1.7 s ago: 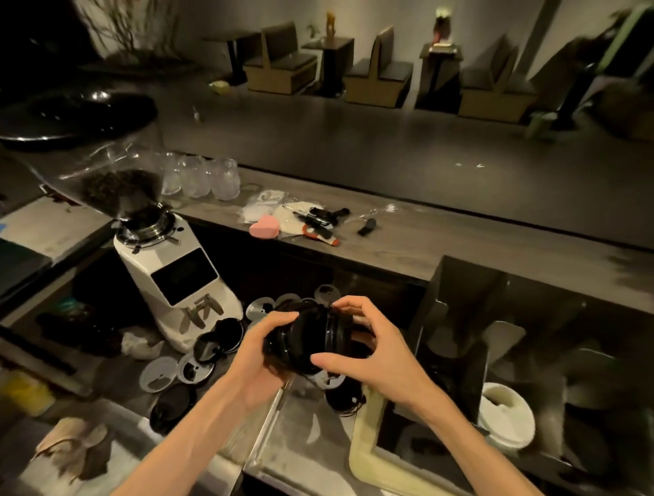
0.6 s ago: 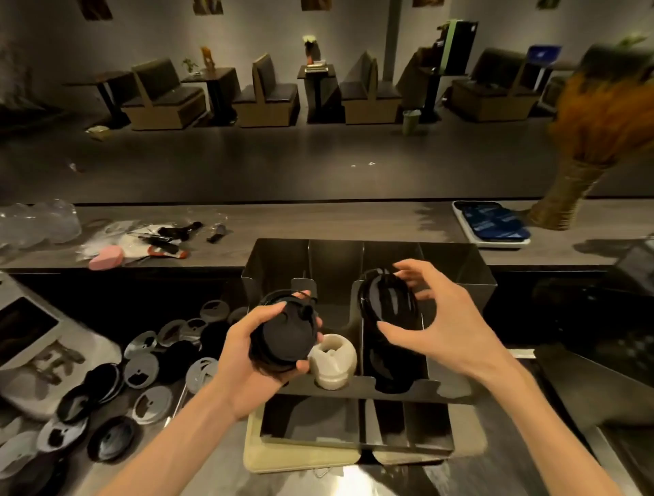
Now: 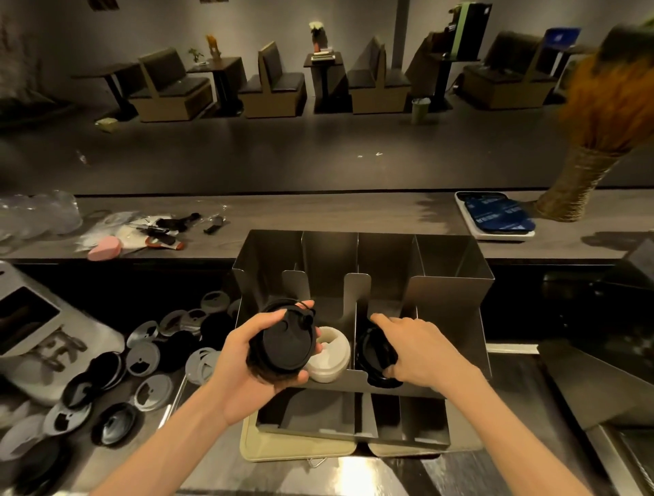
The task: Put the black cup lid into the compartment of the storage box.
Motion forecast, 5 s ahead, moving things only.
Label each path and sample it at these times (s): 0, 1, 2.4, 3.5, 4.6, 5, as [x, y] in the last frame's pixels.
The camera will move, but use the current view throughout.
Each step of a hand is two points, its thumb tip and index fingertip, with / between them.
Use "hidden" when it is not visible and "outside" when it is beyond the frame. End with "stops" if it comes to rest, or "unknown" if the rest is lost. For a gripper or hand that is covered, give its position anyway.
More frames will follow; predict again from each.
black cup lid stack: [376, 350] [378, 352] [381, 354] [387, 361] [386, 363] hidden
black cup lid stack: [282, 341] [294, 350] [309, 357] [328, 360] [406, 324] [375, 352]
left hand: [289, 317]/[318, 308] [286, 317]/[318, 313] [310, 323]/[328, 323] [319, 315]/[349, 333] [340, 312]/[349, 311] [325, 320]/[332, 320]
right hand: [382, 367]/[368, 311] [371, 355]/[361, 320] [377, 365]/[367, 311] [368, 349]/[361, 324] [387, 342]/[397, 285] [371, 367]/[369, 312]

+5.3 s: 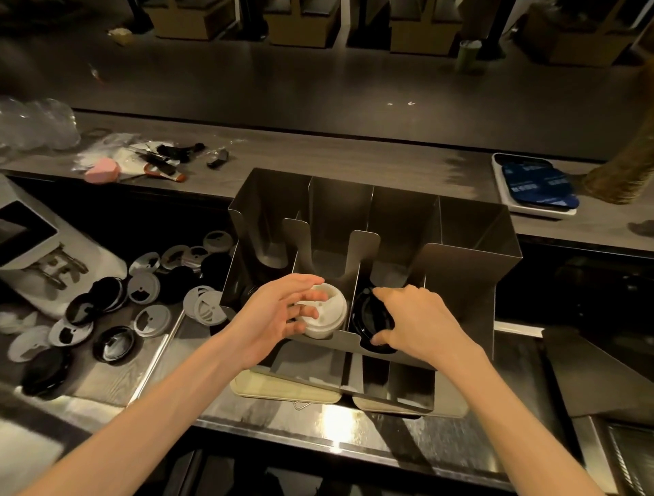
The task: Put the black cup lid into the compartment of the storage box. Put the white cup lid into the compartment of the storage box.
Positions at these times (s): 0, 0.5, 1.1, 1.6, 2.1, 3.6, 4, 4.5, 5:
white cup lid: hidden hidden [210, 306] [210, 306] [201, 307] [127, 300] [110, 288] [142, 271] [242, 254]
white cup lid: hidden hidden hidden hidden hidden [113, 307] [101, 294] [126, 280] [198, 268]
white cup lid: hidden hidden hidden [194, 300] [194, 300] [114, 316] [112, 304] [137, 290] [206, 278]
left hand: [316, 283]/[327, 283] [310, 273]/[319, 272] [165, 253]/[175, 248] [98, 344]/[106, 339] [137, 351]/[144, 347] [114, 290]/[143, 284] [108, 275]/[134, 277] [128, 245]/[177, 258] [207, 227]/[249, 255]
right hand: [369, 334]/[369, 283] [365, 342]/[362, 284] [186, 275]/[188, 248] [152, 334]/[165, 312] [179, 324]/[205, 283] [78, 314]/[115, 283] [60, 307]/[124, 257] [106, 299]/[148, 235] [229, 290]/[258, 209]

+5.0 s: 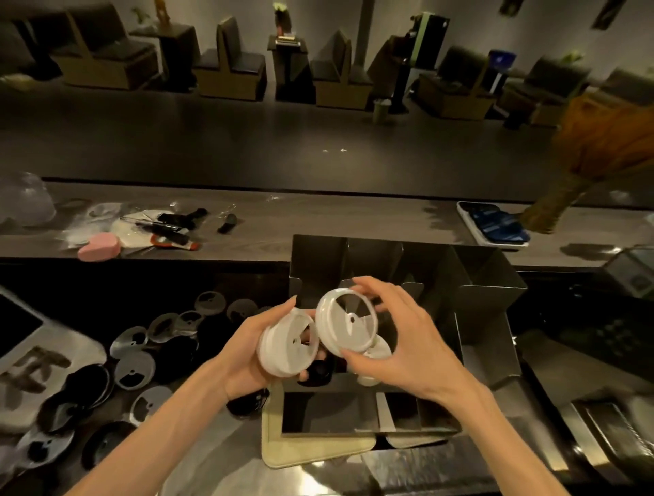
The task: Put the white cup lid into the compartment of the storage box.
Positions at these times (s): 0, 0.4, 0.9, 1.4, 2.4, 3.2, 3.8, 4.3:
white cup lid: [346, 321] [373, 345] [367, 355] [399, 359] [399, 359] hidden hidden hidden
white cup lid: [291, 341] [299, 338] [304, 349] [337, 340] [392, 330] [369, 354] [377, 357] [386, 360]
white cup lid: [281, 348] [287, 346] [290, 357] [313, 346] [316, 334] [301, 349] [359, 332] [386, 322]
left hand: [303, 301]/[330, 320] [307, 302]/[329, 313] [303, 311]/[330, 318] [328, 314]/[345, 310] [338, 309]/[344, 301] [315, 322]/[333, 316] [359, 288]/[388, 307] [356, 301]/[360, 317]
right hand: [342, 356]/[352, 279] [377, 366]/[358, 303] [378, 372]/[355, 326] [341, 359]/[348, 313] [385, 355]/[379, 289] [374, 377]/[353, 321] [349, 355]/[354, 298] [383, 345]/[375, 287]

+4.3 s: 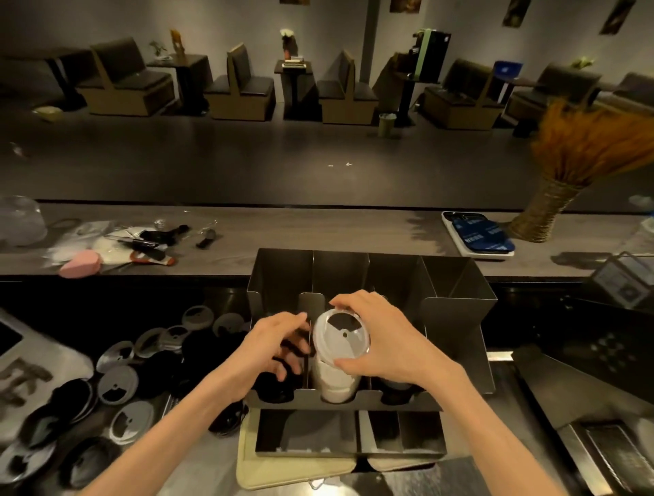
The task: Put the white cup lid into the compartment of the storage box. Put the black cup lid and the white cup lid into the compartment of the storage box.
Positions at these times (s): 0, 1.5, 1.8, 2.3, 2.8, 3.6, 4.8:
white cup lid: [340, 336] [342, 364] stops
black cup lid: outside outside outside outside outside [42, 485] [90, 414]
glossy black cup lid: [88, 462] [88, 462] [88, 462] [88, 462] [88, 462] [88, 462] [103, 404]
white cup lid: [132, 422] [132, 422] [132, 422] [132, 422] [132, 422] [119, 425] [106, 390]
left hand: [307, 314]/[315, 331] [188, 370]/[189, 352] [112, 441]/[117, 419] outside outside [62, 487]/[39, 457] [95, 380]/[129, 378]
right hand: [333, 360]/[329, 300] [197, 383]/[194, 349] [142, 423]/[143, 388] [106, 468]/[110, 440] [91, 468]/[110, 422] [97, 450]/[124, 403] [57, 413]/[115, 361]

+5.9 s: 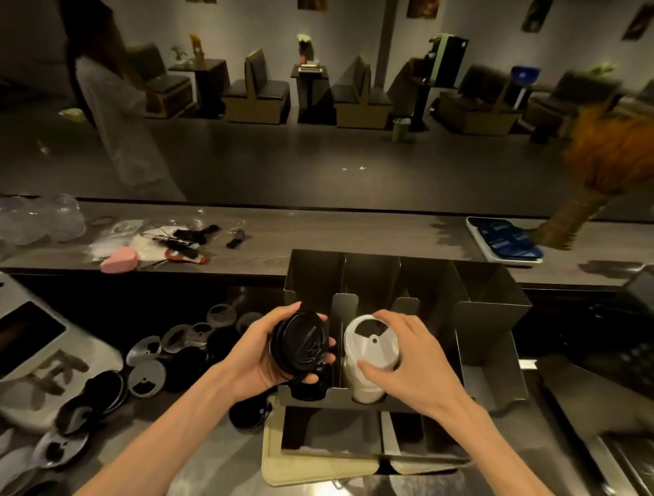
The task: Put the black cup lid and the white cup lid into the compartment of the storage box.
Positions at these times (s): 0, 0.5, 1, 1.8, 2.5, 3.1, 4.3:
black cup lid: [293, 346] [294, 355] [305, 364] [370, 356] [263, 363] [209, 375] [311, 323]
glossy black cup lid: [304, 341] [303, 348] [317, 358] [382, 347] [320, 325] [299, 370] [311, 376]
white cup lid: [371, 346] [364, 362] [373, 365] stops
left hand: [302, 304]/[329, 322] [302, 320]/[328, 328] [313, 330]/[336, 335] [377, 367]/[383, 337] [263, 327]/[287, 328] [218, 339]/[238, 337] [291, 281]/[329, 308]
right hand: [359, 364]/[372, 310] [353, 374]/[361, 325] [350, 348]/[354, 320] [365, 387]/[386, 314] [313, 353]/[332, 289] [290, 381]/[294, 330] [318, 348]/[318, 329]

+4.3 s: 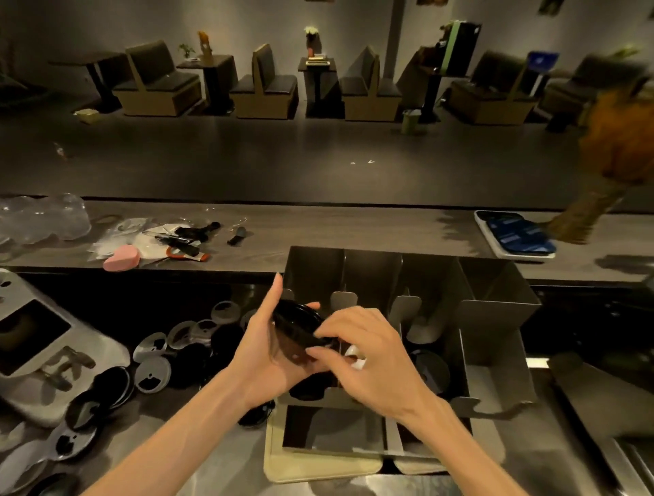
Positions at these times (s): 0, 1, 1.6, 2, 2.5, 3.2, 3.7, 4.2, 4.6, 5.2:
black cup lid: [304, 323] [464, 350] [434, 374] [429, 373] [428, 375] [428, 385] [428, 385] hidden hidden hidden
left hand: [284, 280]/[326, 307] [442, 382]/[438, 358] [393, 365]/[390, 352] [393, 375]/[391, 364] [383, 382]/[383, 370] [320, 334]/[324, 324] [156, 416]/[167, 400] [61, 490]/[65, 472] outside/[44, 494] [66, 488]/[42, 481]
right hand: [312, 349]/[313, 330] [456, 381]/[460, 318] [432, 389]/[423, 332] [429, 389]/[418, 335] [419, 373]/[420, 335] [349, 337]/[346, 317] [174, 411]/[173, 389] [95, 446]/[103, 429] [114, 426]/[139, 412] [153, 403]/[168, 368]

